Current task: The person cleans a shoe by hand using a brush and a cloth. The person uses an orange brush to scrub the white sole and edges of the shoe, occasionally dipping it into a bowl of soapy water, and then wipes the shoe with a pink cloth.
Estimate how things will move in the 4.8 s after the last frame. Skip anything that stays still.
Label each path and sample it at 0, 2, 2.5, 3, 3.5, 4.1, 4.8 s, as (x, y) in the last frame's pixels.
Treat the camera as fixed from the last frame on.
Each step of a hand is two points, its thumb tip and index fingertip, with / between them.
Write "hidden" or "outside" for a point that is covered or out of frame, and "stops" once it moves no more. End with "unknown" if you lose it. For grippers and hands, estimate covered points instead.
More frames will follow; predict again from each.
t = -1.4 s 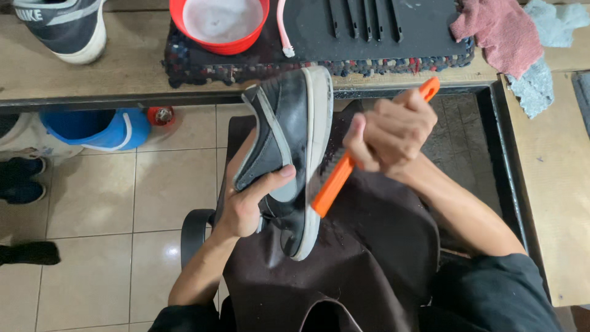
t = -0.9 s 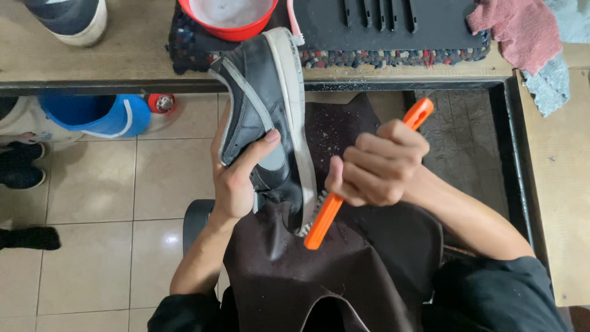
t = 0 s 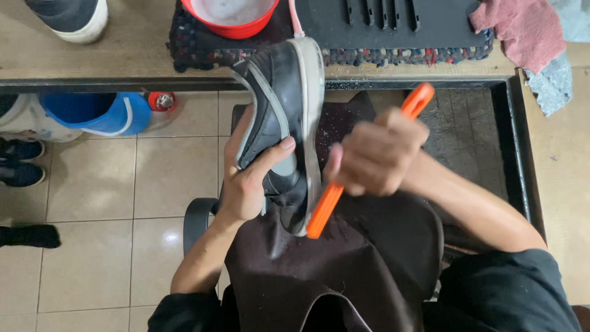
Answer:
black and grey Nike sneaker: (284, 129) (199, 95) (223, 112) (188, 96) (170, 98) (130, 97) (147, 111)
orange brush: (365, 161) outside stops
pink cloth: (522, 30) (509, 2) (483, 5) (280, 168) (252, 118) (294, 117) (327, 149)
left hand: (287, 140)/(274, 99) (197, 105)/(164, 68) (228, 125)/(205, 95) (205, 120)/(166, 80) (193, 125)/(140, 93) (141, 107)/(106, 102) (81, 97)/(80, 88)
right hand: (345, 139)/(363, 156) outside outside (301, 192)/(272, 180) (256, 162)/(240, 137) (299, 141)/(289, 102) (335, 149)/(325, 136)

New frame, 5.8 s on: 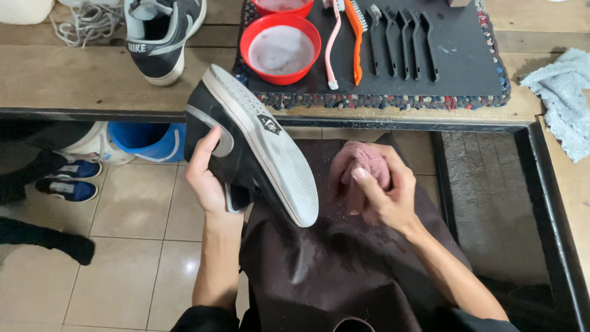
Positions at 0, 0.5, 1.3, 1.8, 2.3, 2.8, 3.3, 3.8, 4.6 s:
black and grey Nike sneaker: (251, 146) (288, 158) (263, 144) (270, 135) (252, 127) (262, 147) (313, 177) (321, 182) (236, 138)
orange brush: (357, 39) (357, 39) (357, 39) (359, 26) (322, 1) outside (420, 65) (439, 60) (334, 28)
pink cloth: (358, 171) (331, 200) (532, 52) stops
left hand: (216, 129)/(223, 118) (294, 183)/(287, 152) (255, 157)/(229, 118) (260, 134)/(256, 97) (243, 126)/(239, 91) (258, 135)/(261, 105) (310, 177)/(314, 166) (319, 177)/(319, 159) (236, 143)/(217, 107)
right hand: (343, 173)/(345, 149) (337, 214)/(330, 184) (475, 28)/(497, 17) (362, 41)/(378, 51) (328, 11)/(327, 10) outside (401, 73)/(425, 102) (407, 76)/(437, 106) (337, 43)/(338, 30)

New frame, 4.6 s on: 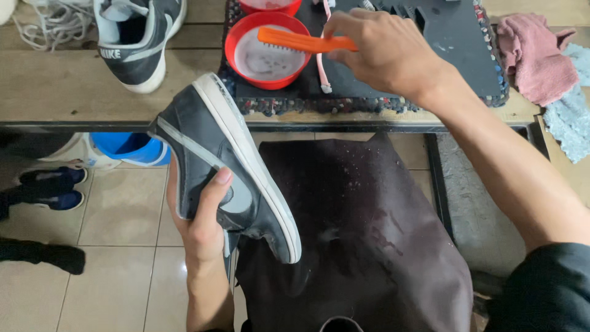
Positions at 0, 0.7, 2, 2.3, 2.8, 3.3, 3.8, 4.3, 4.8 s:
black and grey Nike sneaker: (226, 166) (247, 174) (312, 205) (312, 207) (316, 209) (320, 206) (321, 208) (282, 177) (286, 172)
orange brush: (332, 43) (330, 18) (446, 94) (437, 120) (462, 93) (477, 79) (474, 106) (427, 135) (373, 175)
left hand: (225, 173)/(203, 131) (239, 168)/(235, 129) (315, 192)/(323, 163) (320, 193)/(319, 192) (321, 197)/(322, 191) (325, 199)/(321, 200) (326, 199)/(331, 183) (283, 179)/(277, 142) (285, 184)/(276, 152)
right hand: (333, 52)/(333, 38) (342, 37)/(340, 23) (367, 88)/(394, 120) (360, 106)/(391, 130) (392, 77)/(412, 113) (403, 63)/(425, 100) (396, 75)/(415, 113) (389, 115)/(397, 141) (340, 177)/(339, 187)

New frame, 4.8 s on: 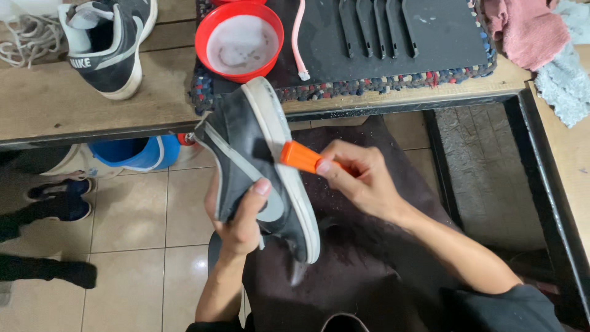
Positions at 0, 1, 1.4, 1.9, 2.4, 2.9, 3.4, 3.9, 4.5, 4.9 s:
black and grey Nike sneaker: (260, 168) (279, 181) (286, 187) (206, 166) (194, 164) (265, 188) (277, 200) (277, 200) (291, 204) (292, 198)
orange brush: (330, 166) (383, 146) (395, 135) outside (249, 15) (305, 73) (327, 100) (330, 116) (358, 91) (366, 73)
left hand: (260, 180)/(247, 149) (270, 191)/(272, 177) (285, 194)/(288, 181) (198, 175)/(182, 137) (174, 165)/(172, 132) (261, 175)/(274, 153) (279, 183)/(287, 181) (284, 188)/(280, 199) (296, 194)/(296, 202) (293, 187)/(293, 192)
right hand: (315, 168)/(317, 178) (369, 116)/(391, 149) (398, 96)/(401, 132) (306, 13)/outside (278, 29)/(273, 11) (317, 59)/(350, 88) (322, 91)/(358, 120) (317, 112)/(348, 138) (353, 62)/(382, 98) (361, 46)/(391, 90)

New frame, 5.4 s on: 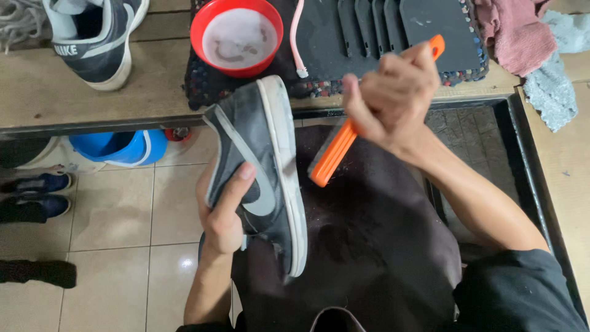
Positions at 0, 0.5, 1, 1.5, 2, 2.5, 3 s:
black and grey Nike sneaker: (261, 173) (200, 162) (208, 157) (230, 172) (263, 188) (245, 169) (228, 165)
orange brush: (373, 113) (341, 48) (324, 16) stops
pink cloth: (516, 33) (516, 33) (516, 33) outside (277, 111) (324, 182) (313, 217)
left hand: (252, 171)/(258, 158) (183, 167)/(165, 128) (190, 163)/(182, 127) (217, 165)/(222, 132) (254, 178)/(260, 153) (230, 164)/(235, 141) (218, 169)/(211, 133)

